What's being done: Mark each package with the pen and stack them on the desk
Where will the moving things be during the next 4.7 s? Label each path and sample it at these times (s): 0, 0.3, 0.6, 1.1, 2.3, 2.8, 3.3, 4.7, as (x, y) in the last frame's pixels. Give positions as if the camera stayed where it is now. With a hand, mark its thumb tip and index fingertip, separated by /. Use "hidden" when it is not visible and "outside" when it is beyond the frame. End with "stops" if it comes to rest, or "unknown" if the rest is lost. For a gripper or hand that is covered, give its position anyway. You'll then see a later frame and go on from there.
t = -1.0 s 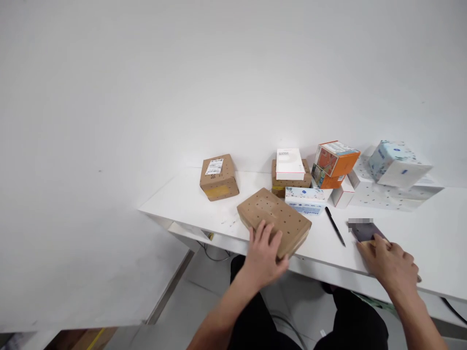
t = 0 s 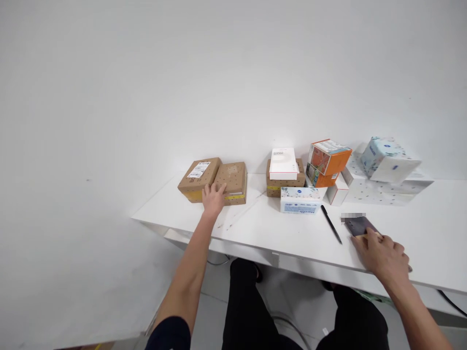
smartphone: (367, 231) (366, 227) (375, 238) stops
small white and blue patterned box: (302, 199) (302, 199) (303, 200) (284, 217) (281, 223) (277, 224) (281, 216) (286, 222)
black pen: (331, 224) (331, 224) (331, 224) (331, 224) (331, 224) (331, 224) (331, 224) (350, 206)
left hand: (224, 194)/(227, 186) (275, 210)/(275, 192) (291, 211)/(285, 189) (282, 226)/(275, 200) (274, 238)/(262, 215) (274, 240)/(249, 216) (280, 225)/(264, 204) (293, 232)/(296, 219)

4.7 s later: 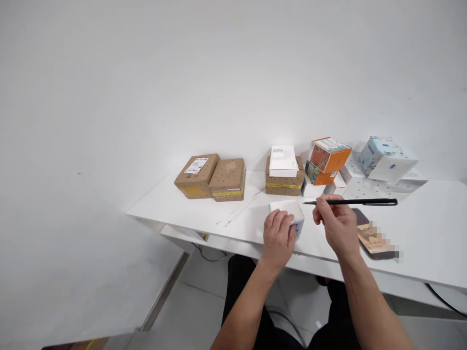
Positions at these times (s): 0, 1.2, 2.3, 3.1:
smartphone: (373, 234) (373, 234) (373, 234) (363, 229)
black pen: (352, 202) (300, 196) (315, 221) (313, 224)
right hand: (320, 200)/(318, 202) (286, 198)/(286, 206) (320, 218)/(311, 210) (349, 229)/(362, 224)

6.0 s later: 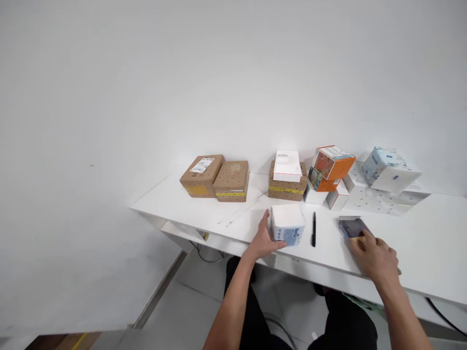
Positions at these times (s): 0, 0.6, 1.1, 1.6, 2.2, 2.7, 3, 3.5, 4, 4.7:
small white and blue patterned box: (287, 224) (237, 178) (224, 172) stops
black pen: (314, 229) (314, 229) (314, 229) (314, 229) (314, 229) (316, 224) (328, 228) (333, 231) (334, 233) (342, 233)
flat white box with red trim: (287, 165) (287, 165) (287, 165) (271, 183) (277, 232) (280, 234) (279, 231) (291, 226) stops
left hand: (286, 244)/(268, 211) (233, 186)/(227, 183) (271, 187)/(271, 173) (259, 201)/(253, 191) (258, 240)/(249, 231) (259, 242)/(251, 233) (258, 240)/(248, 229) (266, 241)/(266, 224) (260, 236)/(263, 221) (264, 226)/(271, 217)

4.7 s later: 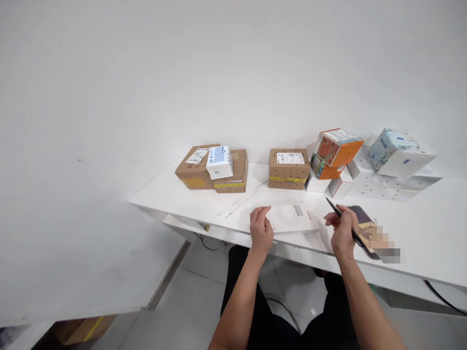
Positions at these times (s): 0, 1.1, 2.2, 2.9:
black pen: (344, 222) (291, 212) (321, 217) (318, 230)
left hand: (263, 217)/(271, 207) (266, 215)/(271, 205) (266, 215)/(271, 205) (263, 215)/(260, 203)
right hand: (345, 210)/(335, 208) (281, 206)/(282, 218) (328, 211)/(323, 203) (342, 227)/(336, 220)

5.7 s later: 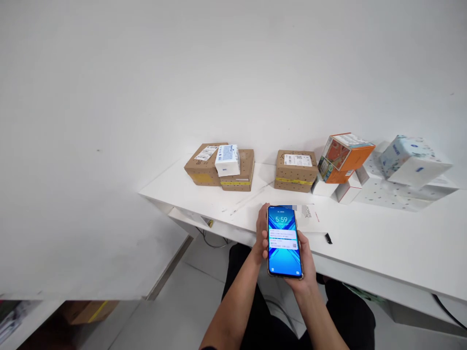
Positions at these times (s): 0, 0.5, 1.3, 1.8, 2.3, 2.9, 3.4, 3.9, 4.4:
smartphone: (284, 241) (287, 241) (352, 244) (371, 234) (379, 242) stops
flat white box with red trim: hidden hidden (297, 219) (288, 218) (236, 174) (221, 150) stops
brown printed box with yellow tape: (296, 170) (296, 170) (296, 170) (296, 170) (296, 170) (296, 170) (297, 169) (290, 196) (285, 200)
right hand: (292, 231)/(272, 223) (295, 231)/(275, 223) (359, 234)/(343, 228) (361, 237)/(373, 230) (356, 234)/(355, 228) (356, 233)/(353, 229) (357, 234)/(354, 231) (314, 224)/(314, 206) (307, 233)/(306, 220)

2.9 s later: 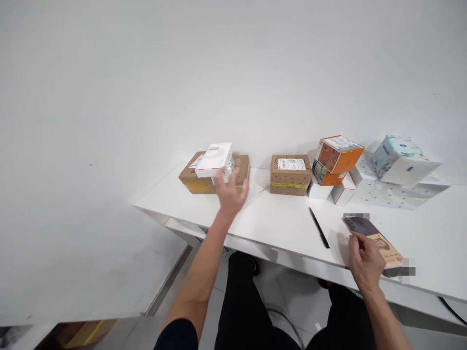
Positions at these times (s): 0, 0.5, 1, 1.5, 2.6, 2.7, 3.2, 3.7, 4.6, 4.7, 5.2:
black pen: (319, 227) (319, 227) (319, 227) (319, 227) (319, 227) (319, 227) (319, 227) (319, 227) (324, 219) (332, 225) (321, 208)
brown printed box with yellow tape: (290, 174) (290, 173) (284, 201) (280, 206) (290, 217) (290, 216) (290, 218) (289, 216) (286, 217) stops
left hand: (246, 179)/(236, 169) (278, 167)/(277, 171) (259, 212)/(263, 205) (252, 214)/(256, 220) (260, 229)/(262, 224) (260, 232)/(262, 222) (264, 244)/(263, 231) (257, 238)/(258, 223) (283, 239)/(284, 232) (284, 240)/(284, 232) (286, 238)/(283, 226)
right hand: (352, 237)/(350, 232) (354, 237)/(351, 234) (310, 229)/(310, 211) (304, 238)/(302, 225) (326, 235)/(317, 225) (321, 235)/(318, 225) (309, 244)/(313, 231) (306, 242)/(311, 231) (323, 224)/(323, 223) (331, 219)/(330, 213) (312, 196)/(304, 198)

